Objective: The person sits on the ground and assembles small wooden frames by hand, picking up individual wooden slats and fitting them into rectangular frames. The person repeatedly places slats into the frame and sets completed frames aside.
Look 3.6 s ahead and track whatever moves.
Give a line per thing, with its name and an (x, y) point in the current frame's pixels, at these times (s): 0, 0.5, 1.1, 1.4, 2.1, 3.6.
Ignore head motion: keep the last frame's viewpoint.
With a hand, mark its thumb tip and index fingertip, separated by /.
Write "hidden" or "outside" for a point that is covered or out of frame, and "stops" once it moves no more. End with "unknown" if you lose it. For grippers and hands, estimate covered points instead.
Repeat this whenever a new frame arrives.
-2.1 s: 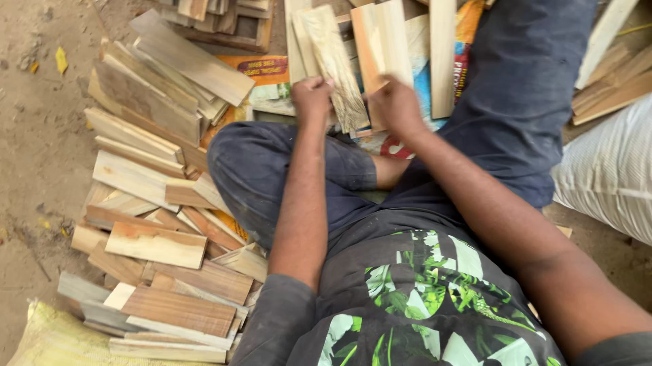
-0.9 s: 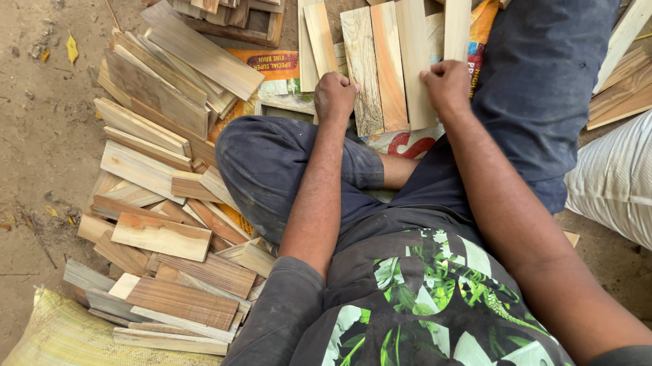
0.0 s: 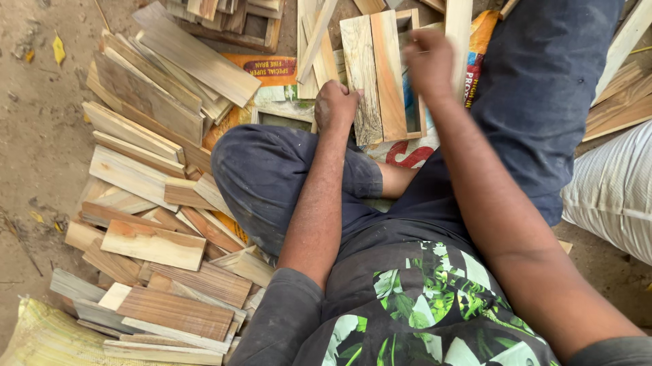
long cream slat: (457, 46) (457, 46) (453, 50) (424, 58) (413, 73) outside
right hand: (408, 42)/(410, 28) (396, 79)/(402, 74) (439, 53)/(481, 33) (415, 75)/(434, 73) (417, 78)/(424, 62) unknown

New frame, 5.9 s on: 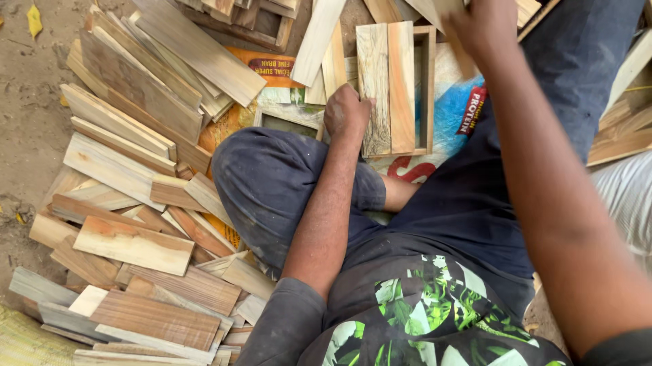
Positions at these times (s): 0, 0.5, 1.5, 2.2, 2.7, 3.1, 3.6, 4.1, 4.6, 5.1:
pale slat with dark speckled grain: (374, 89) (389, 110) (417, 133) (490, 224) (490, 224) (490, 224) (443, 145) (422, 131) (425, 138) (407, 140)
greyish beige grained slat: (453, 30) (423, 85) (424, 91) (417, 75) (387, 88) (416, 85) (431, 88) (422, 92) (424, 91) (431, 84)
left hand: (373, 100)/(356, 101) (374, 100)/(356, 99) (374, 104)/(356, 104) (387, 95)/(382, 89) (385, 97)/(385, 90) (368, 87)/(366, 79) (370, 98)/(363, 101) (369, 103)/(358, 109) (373, 106)/(355, 107) (378, 107)/(358, 108)
right hand: (444, 22)/(457, 11) (429, 85)/(436, 80) (427, 105)/(434, 107) (428, 105)/(439, 102) (413, 126)/(412, 110) (477, 81)/(480, 65) (436, 87)/(432, 79) (429, 99)/(434, 92) (429, 103)/(433, 108) (430, 96)/(433, 106)

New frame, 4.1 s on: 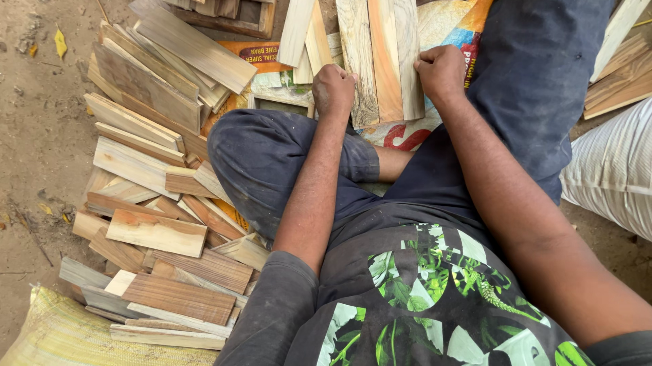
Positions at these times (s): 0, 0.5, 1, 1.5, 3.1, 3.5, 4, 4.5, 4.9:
pale slat with dark speckled grain: (358, 63) (360, 69) (343, 73) outside outside hidden hidden hidden hidden
orange and cream slat: (385, 59) (385, 59) (385, 59) (371, 57) outside hidden hidden hidden hidden
greyish beige grained slat: (410, 58) (410, 56) (415, 48) (395, 59) outside hidden hidden hidden hidden
short pinkish tan slat: (210, 181) (210, 181) (210, 181) (210, 181) (210, 181) (210, 181) (210, 181) (189, 214) (125, 269)
left hand: (357, 77)/(346, 84) (361, 79)/(343, 82) (365, 79)/(347, 83) (269, 15)/(264, 14) outside (101, 63)/(99, 58) (255, 215)/(240, 214) (205, 213)/(197, 215) (139, 275)/(136, 272)
right hand: (416, 64)/(421, 56) (416, 67)/(422, 73) (415, 59)/(421, 71) (381, 80)/(401, 75) outside (391, 21)/(414, 17) (414, 115)/(420, 96) (430, 115)/(433, 98) (421, 119)/(425, 103)

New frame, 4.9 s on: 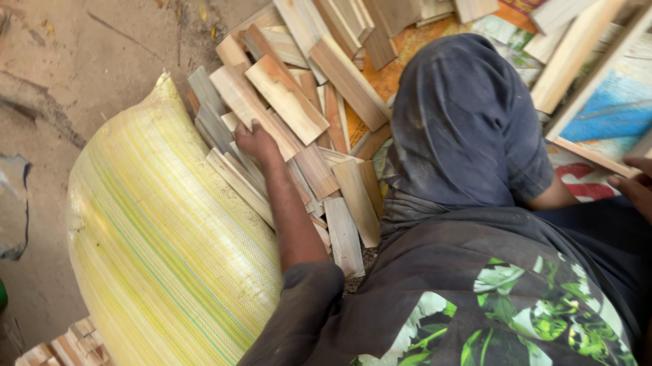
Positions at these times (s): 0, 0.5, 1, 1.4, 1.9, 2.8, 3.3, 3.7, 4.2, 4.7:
short pinkish tan slat: (253, 112) (253, 127) stops
thick slat with orange-brown streaks: hidden hidden hidden hidden outside (314, 40) stops
wide cream slat with orange end: hidden hidden hidden hidden hidden hidden outside outside outside (613, 77)
left hand: (254, 124)/(251, 120) (335, 54)/(325, 55) outside outside (353, 11)/outside outside outside (378, 37)/(389, 37) (605, 36)/(601, 43) (605, 65)/(591, 68)
right hand: (601, 173)/(618, 160) (598, 176)/(611, 161) (610, 183)/(627, 170) (609, 176)/(626, 162) (611, 177)/(627, 166) (607, 178)/(623, 163) (607, 174)/(624, 160) (596, 144)/(602, 119) outside (622, 85)/(620, 85)

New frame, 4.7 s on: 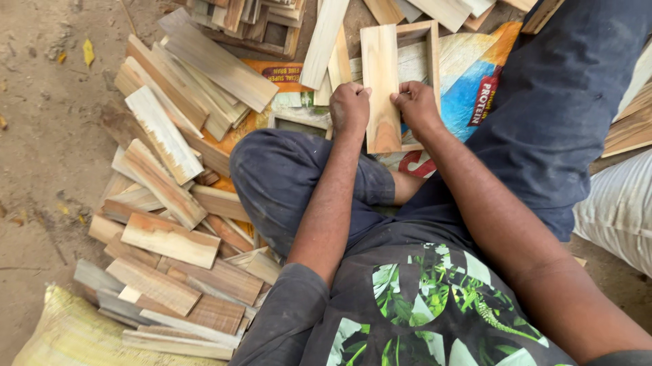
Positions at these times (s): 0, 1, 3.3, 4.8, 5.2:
left hand: (369, 86)/(365, 92) (368, 91)/(363, 95) (375, 92)/(365, 93) (374, 98)/(364, 105) (374, 97)/(362, 103)

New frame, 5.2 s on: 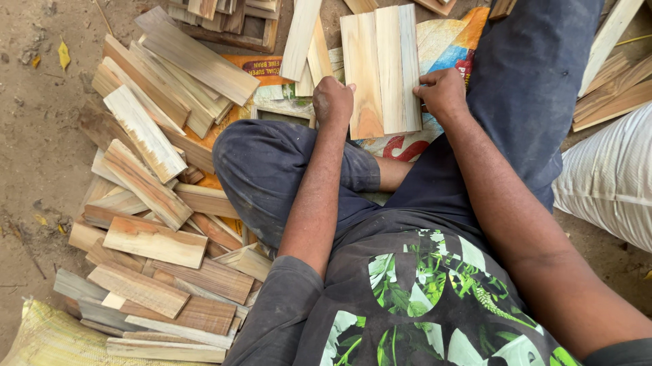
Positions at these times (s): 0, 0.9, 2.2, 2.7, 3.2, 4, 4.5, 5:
wide cream slat with orange end: (362, 76) (362, 79) outside outside outside outside outside hidden
narrow blue-grey slat: (410, 67) (410, 67) outside hidden hidden hidden hidden hidden
olive-brown slat: hidden hidden hidden (178, 122) (196, 113) (199, 114) (199, 115) (193, 109)
left hand: (354, 86)/(344, 92) (355, 87)/(342, 92) (166, 41)/(162, 38) (230, 155)/(200, 149) (224, 157)/(214, 151) (223, 158)/(213, 149) (243, 148)/(217, 145) (236, 146)/(212, 145)
right hand: (414, 88)/(418, 82) (410, 85)/(415, 89) outside outside outside outside unknown

